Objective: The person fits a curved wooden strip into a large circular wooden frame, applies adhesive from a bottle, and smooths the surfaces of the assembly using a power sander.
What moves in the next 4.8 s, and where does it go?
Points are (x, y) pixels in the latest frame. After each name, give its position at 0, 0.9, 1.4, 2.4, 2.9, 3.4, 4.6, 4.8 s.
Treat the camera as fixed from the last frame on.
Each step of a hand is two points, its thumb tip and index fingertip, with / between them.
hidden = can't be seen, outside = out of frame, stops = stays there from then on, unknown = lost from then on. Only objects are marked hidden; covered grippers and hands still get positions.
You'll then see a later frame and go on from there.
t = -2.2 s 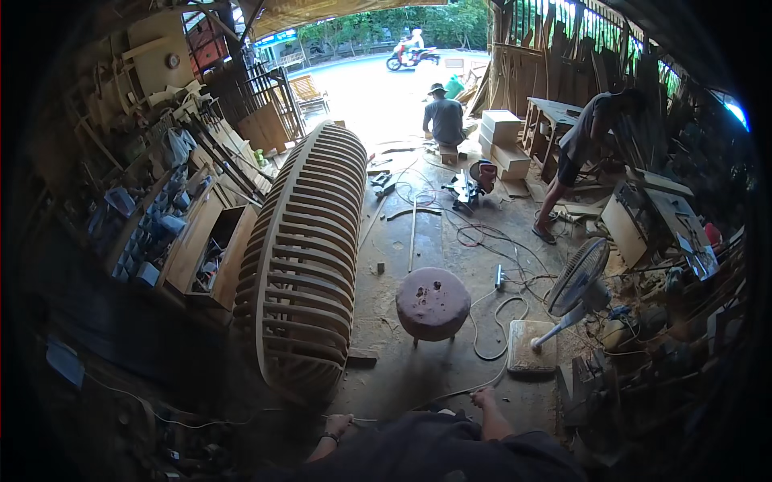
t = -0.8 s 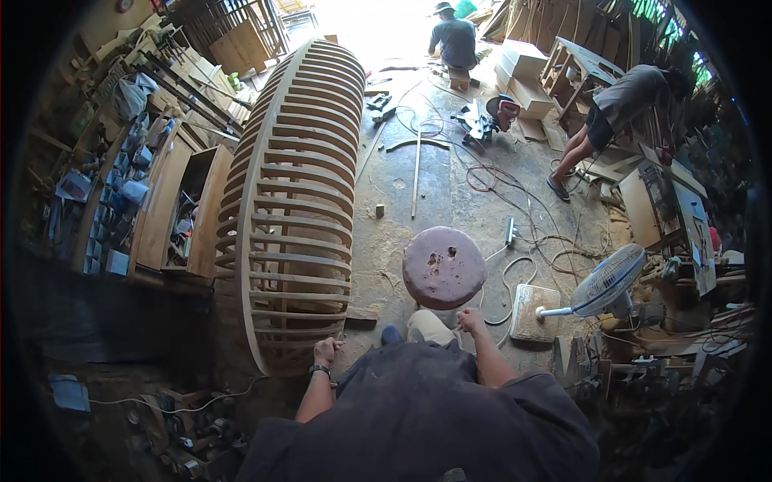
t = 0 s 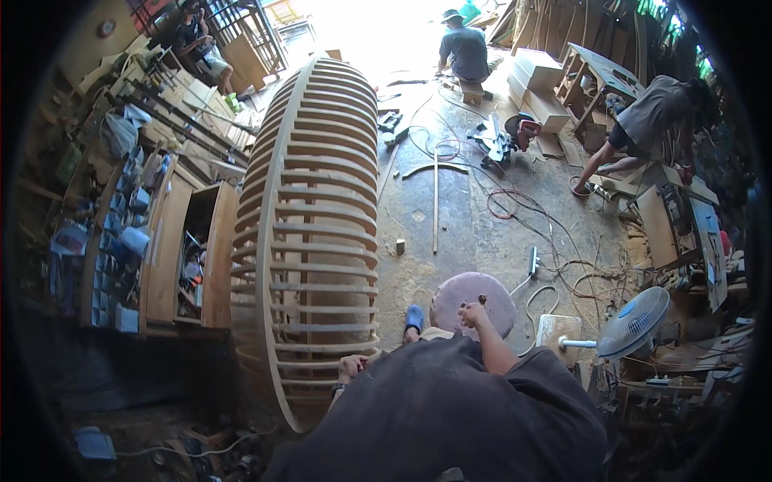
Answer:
left hand: (357, 359)/(365, 360) (356, 246)/(357, 255) (345, 228)/(347, 237) (399, 189)/(401, 196) (422, 167)/(423, 172) (433, 139)/(434, 144) (450, 158)/(448, 164) (447, 168)/(443, 172)
right hand: (459, 310)/(460, 314) (472, 262)/(471, 269) (470, 261)/(470, 267) (507, 201)/(505, 208) (520, 185)/(521, 190) (520, 151)/(519, 157) (493, 130)/(495, 133) (491, 128)/(493, 131)

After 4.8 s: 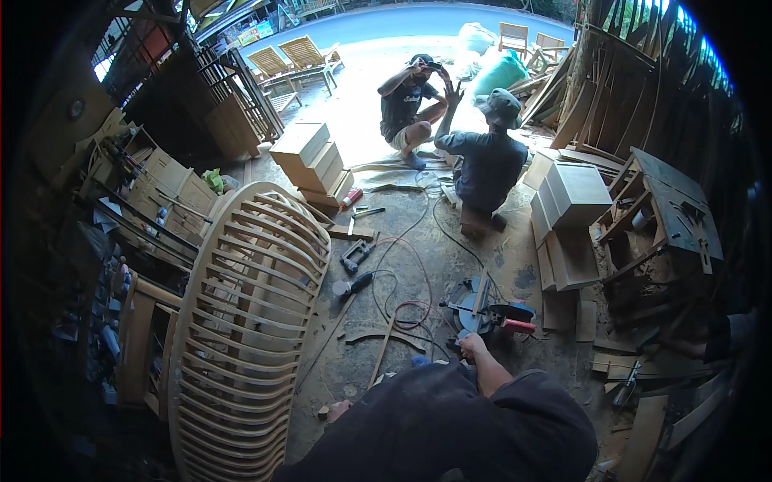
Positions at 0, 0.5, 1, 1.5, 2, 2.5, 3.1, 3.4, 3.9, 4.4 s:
left hand: (355, 406)/(350, 407) (364, 376)/(366, 381) (358, 388)/(355, 391) (362, 397)/(358, 396) (355, 390)/(353, 398) (357, 370)/(359, 372) (443, 409)/(460, 390) (394, 480)/(474, 461) (425, 431)/(466, 424) (399, 469)/(471, 461)

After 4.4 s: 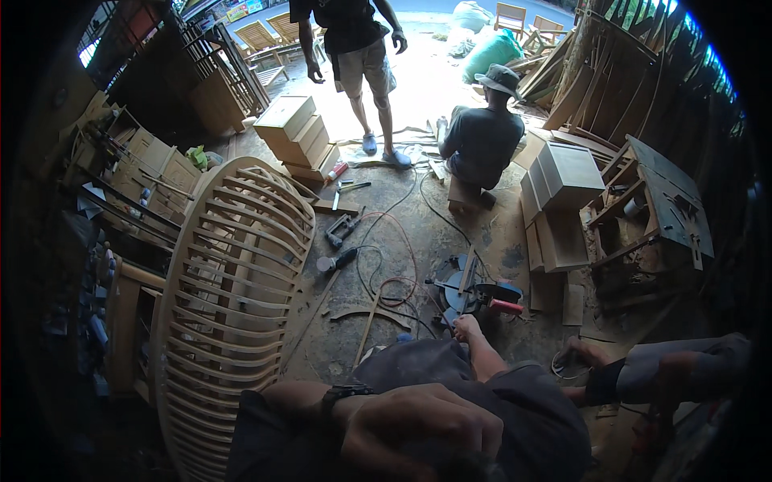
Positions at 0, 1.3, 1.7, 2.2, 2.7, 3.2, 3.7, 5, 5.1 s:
left hand: (381, 477)/(460, 467) outside outside (412, 354)/(406, 319) (341, 350)/(339, 346) (336, 378)/(335, 373) (344, 368)/(343, 362) (341, 371)/(343, 369) (342, 371)/(344, 369)

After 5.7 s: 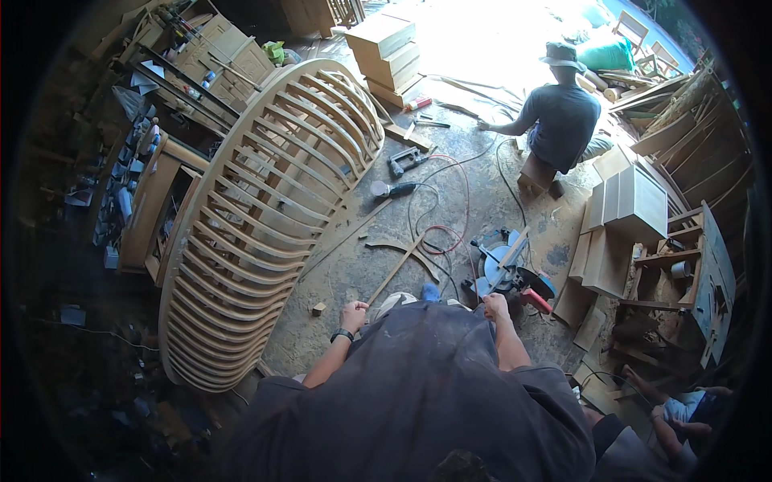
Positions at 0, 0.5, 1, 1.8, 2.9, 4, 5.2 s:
left hand: (363, 308)/(366, 306) (362, 309)/(366, 307) (366, 308)/(369, 306) (372, 315)/(375, 313) (375, 257)/(378, 255) (399, 197)/(399, 198) (438, 185)/(440, 185)
right hand: (483, 296)/(483, 299) (484, 297)/(484, 300) (485, 295)/(485, 300) (487, 289)/(489, 294) (495, 273)/(495, 278) (498, 120)/(500, 123) (431, 99)/(433, 99)

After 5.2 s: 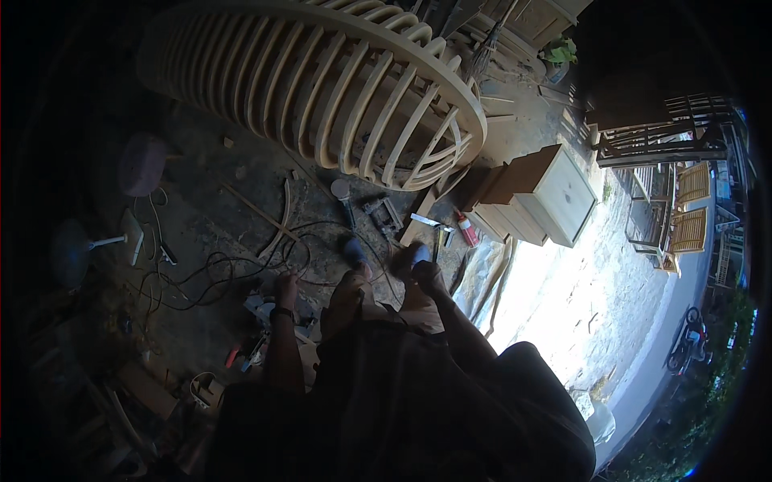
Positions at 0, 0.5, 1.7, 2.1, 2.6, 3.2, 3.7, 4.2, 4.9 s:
curved wooden strip: (285, 221) (285, 221) (268, 208) (270, 206) (382, 143) (417, 126) (426, 116) (422, 121) (417, 134)
left hand: (295, 276)/(298, 276) (316, 225)/(313, 221) (279, 210)/(271, 210) (273, 207)/(270, 198) (402, 145)/(400, 130) (432, 139)/(423, 114) (433, 113)/(426, 98) (436, 130)/(424, 109) (433, 146)/(425, 121)
right hand: (411, 271)/(412, 273) (415, 227)/(416, 227) (389, 207)/(392, 202) (371, 202)/(370, 201) (409, 187)/(395, 187) (430, 167)/(432, 161) (432, 162)/(442, 155) (432, 161)/(440, 155) (428, 173)/(436, 169)

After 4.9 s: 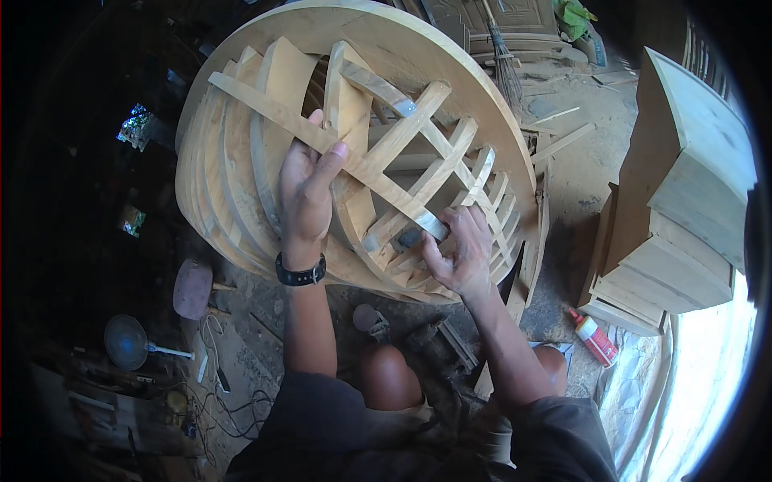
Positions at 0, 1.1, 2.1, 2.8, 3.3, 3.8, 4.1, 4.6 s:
curved wooden strip: (334, 148) (341, 140) (346, 107) (359, 81) (351, 103) (426, 35) (417, 50) (386, 68)
left hand: (338, 142)/(325, 112) (335, 131)/(361, 118) (363, 165)/(363, 134) (362, 159)/(364, 138) (355, 160)/(363, 135) (360, 158)/(363, 132) (364, 164)/(361, 130) (358, 168)/(362, 130)
right hand: (429, 236)/(441, 220) (424, 237)/(438, 222) (434, 218)/(448, 202) (440, 215)/(456, 202) (435, 217)/(447, 201) (448, 213)/(462, 195) (449, 210)/(461, 197) (453, 206)/(466, 193)

